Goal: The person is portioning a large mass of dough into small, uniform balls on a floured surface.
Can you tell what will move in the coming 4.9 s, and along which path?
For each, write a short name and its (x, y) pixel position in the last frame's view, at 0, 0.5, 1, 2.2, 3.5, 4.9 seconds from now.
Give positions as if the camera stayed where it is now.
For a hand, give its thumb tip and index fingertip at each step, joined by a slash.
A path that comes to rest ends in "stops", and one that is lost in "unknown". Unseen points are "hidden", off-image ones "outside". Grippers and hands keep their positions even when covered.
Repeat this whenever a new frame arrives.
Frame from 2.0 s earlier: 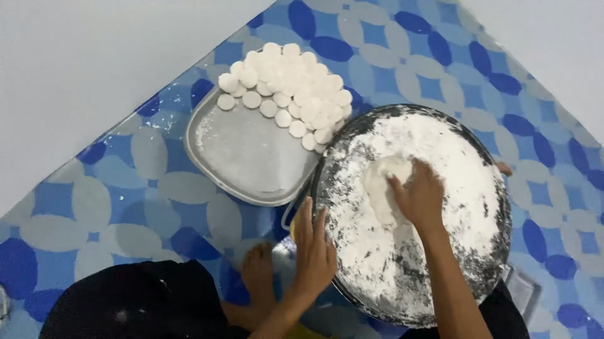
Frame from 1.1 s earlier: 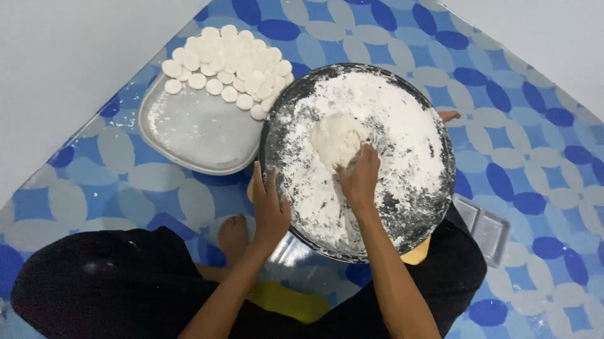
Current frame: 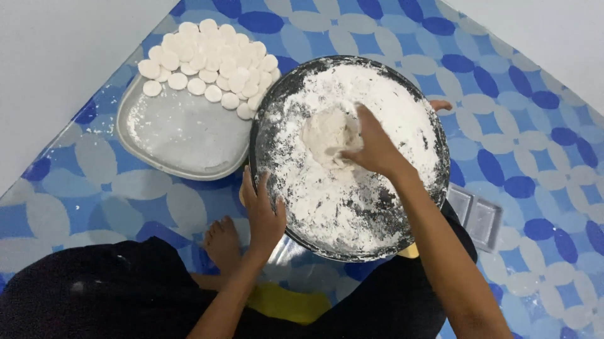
medium dough piece: hidden hidden hidden (367, 146) (378, 149) (303, 186)
left hand: (279, 196)/(270, 170) (279, 198)/(269, 172) (277, 198)/(267, 172) (272, 198)/(266, 174) (271, 199)/(268, 175) (284, 155)/(288, 171)
right hand: (339, 152)/(355, 106) (330, 159)/(341, 125) (334, 152)/(345, 138) (358, 155)/(366, 145) (397, 130)/(389, 134) (342, 194)/(341, 168)

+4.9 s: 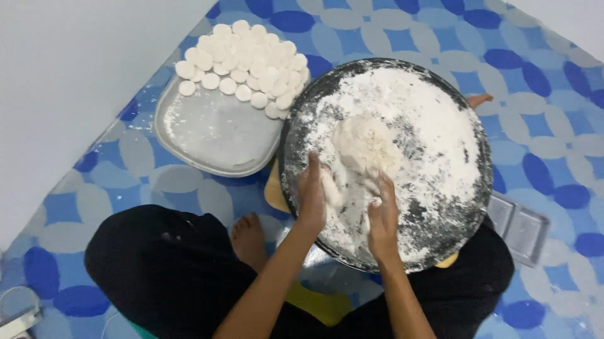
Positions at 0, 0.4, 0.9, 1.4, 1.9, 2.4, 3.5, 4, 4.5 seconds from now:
medium dough piece: (330, 187) (351, 185) (359, 181) (331, 189) (338, 188) (346, 179) (330, 175) (367, 181) (384, 173)
left hand: (312, 157)/(315, 171) (301, 151)/(336, 153) (378, 191)/(352, 140) (304, 143)/(317, 158) (279, 158)/(328, 156) (365, 178)/(343, 136) (294, 141)/(313, 128) (376, 165)/(359, 130) (363, 186)/(359, 149)
right hand: (372, 200)/(372, 172) (365, 189)/(338, 173) (396, 160)/(379, 151) (374, 209)/(370, 160) (336, 194)/(320, 173) (390, 179)/(356, 168) (366, 213)/(342, 169) (410, 186)/(389, 157) (424, 151)/(395, 137)

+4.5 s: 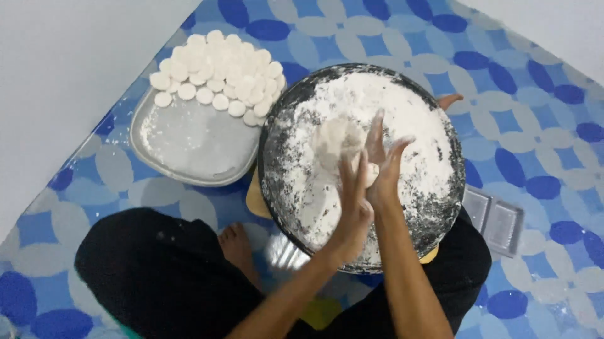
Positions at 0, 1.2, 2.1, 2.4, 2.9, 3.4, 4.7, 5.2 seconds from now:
medium dough piece: (368, 173) (311, 172) (339, 178) (345, 182) (351, 190) (348, 190) (358, 201) (343, 205)
left hand: (347, 186)/(343, 151) (302, 150)/(295, 145) (333, 167)/(324, 144) (323, 169)/(318, 159) (356, 208)/(345, 193) (335, 194)/(334, 194) (343, 221)/(340, 186) (341, 190)/(330, 173)
right hand: (405, 151)/(378, 139) (362, 207)/(323, 178) (368, 182)/(357, 183) (372, 187)/(364, 177) (371, 174)/(366, 173) (371, 179)/(365, 166) (391, 178)/(375, 175) (359, 197)/(376, 167)

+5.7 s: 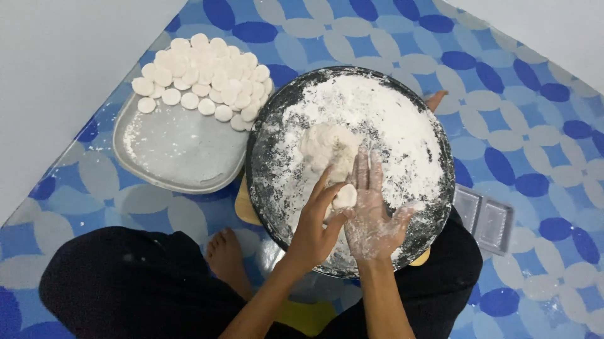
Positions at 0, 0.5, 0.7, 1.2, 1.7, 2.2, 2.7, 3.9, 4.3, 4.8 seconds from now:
medium dough piece: (343, 197) (329, 195) (327, 204) (322, 220) (313, 180) (305, 178) (297, 176) stops
small dough piece: hidden hidden hidden (405, 185) (354, 196) (324, 196) (350, 204) (342, 200) (339, 193) (321, 193)
left hand: (351, 210)/(348, 181) (328, 207)/(314, 168) (333, 214)/(323, 199) (336, 208)/(336, 207) (321, 195)/(319, 166) (314, 191)/(313, 185) (293, 179)/(300, 162) (338, 207)/(337, 192) (325, 208)/(334, 188) (320, 194)/(324, 185)
right hand: (411, 193)/(377, 156) (326, 206)/(335, 179) (335, 208)/(331, 194) (404, 190)/(405, 174) (369, 196)/(367, 190) (332, 201)/(329, 192) (351, 204)/(351, 198) (352, 198)/(343, 192) (342, 200)/(339, 190) (366, 195)/(337, 190)

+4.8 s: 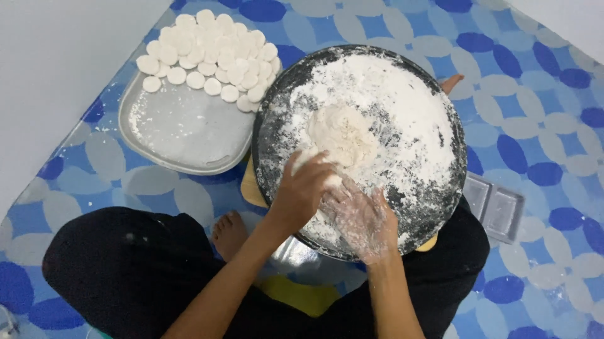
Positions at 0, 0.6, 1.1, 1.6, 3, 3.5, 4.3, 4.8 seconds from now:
left hand: (330, 182)/(335, 173) (330, 176)/(338, 184) (334, 182)/(337, 182) (328, 182)/(329, 177) (330, 175)/(325, 200) (332, 178)/(334, 174) (320, 168)/(320, 200) (331, 175)/(338, 179)
right hand: (378, 184)/(348, 179) (342, 192)/(350, 170) (334, 190)/(341, 158) (332, 194)/(335, 181) (331, 201)/(330, 167) (330, 195)/(329, 165) (325, 196)/(326, 164) (343, 180)/(321, 184)

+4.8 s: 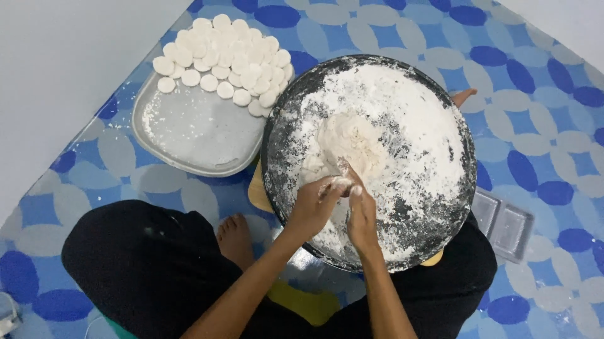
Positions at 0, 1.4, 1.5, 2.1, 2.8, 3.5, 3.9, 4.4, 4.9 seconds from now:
small dough piece: (344, 185) (342, 193) (338, 198) (357, 180) (365, 212) (342, 189) (337, 177) (313, 173) (271, 163)
left hand: (342, 179)/(348, 184) (345, 183)/(339, 167) (345, 175)/(336, 160) (345, 189)/(344, 159) (370, 208)/(367, 165) (337, 181)/(337, 149) (341, 185)/(325, 163) (316, 169)/(302, 160) (278, 157)/(265, 147)
right hand: (353, 185)/(330, 187) (341, 200)/(345, 169) (333, 205)/(340, 169) (369, 208)/(366, 167) (391, 216)/(375, 174) (367, 232)/(342, 180) (381, 201)/(356, 164) (326, 191)/(332, 185) (337, 170)/(333, 167)

